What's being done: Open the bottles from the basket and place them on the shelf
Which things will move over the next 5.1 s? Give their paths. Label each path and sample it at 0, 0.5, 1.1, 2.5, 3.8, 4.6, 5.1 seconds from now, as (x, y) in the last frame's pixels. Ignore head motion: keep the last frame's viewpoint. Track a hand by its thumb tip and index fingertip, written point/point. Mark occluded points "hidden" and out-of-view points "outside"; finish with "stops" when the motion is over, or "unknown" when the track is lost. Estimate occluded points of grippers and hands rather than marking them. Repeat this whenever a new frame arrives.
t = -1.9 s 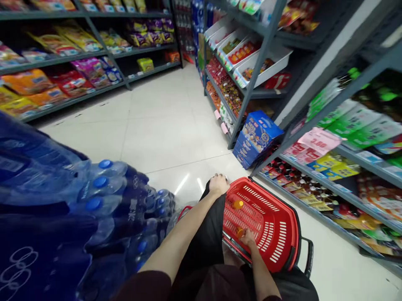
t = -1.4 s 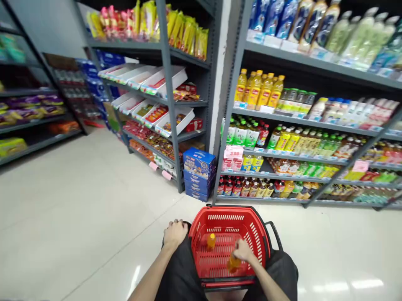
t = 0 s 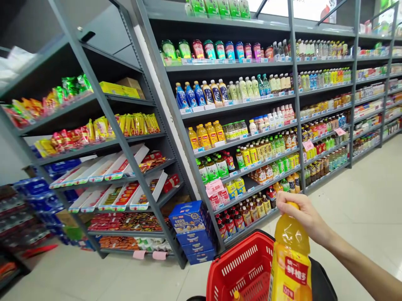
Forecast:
orange juice bottle: (291, 261) (295, 267) (292, 284) (280, 255) (282, 250) (282, 248) (282, 245)
right hand: (276, 203)/(287, 216) (277, 204)/(286, 218) (283, 202)/(292, 216) (282, 198)/(281, 200) (275, 198)/(260, 206) (268, 202)/(266, 207) (269, 201)/(268, 206)

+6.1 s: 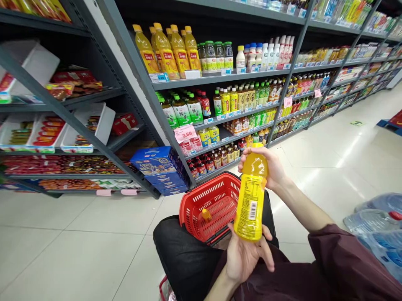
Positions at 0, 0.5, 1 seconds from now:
orange juice bottle: (252, 194) (248, 193) (242, 193)
left hand: (235, 224)/(262, 225) (252, 233)/(255, 241) (224, 206)/(241, 200)
right hand: (251, 150)/(246, 154) (247, 152)/(246, 154) (235, 166)/(238, 168)

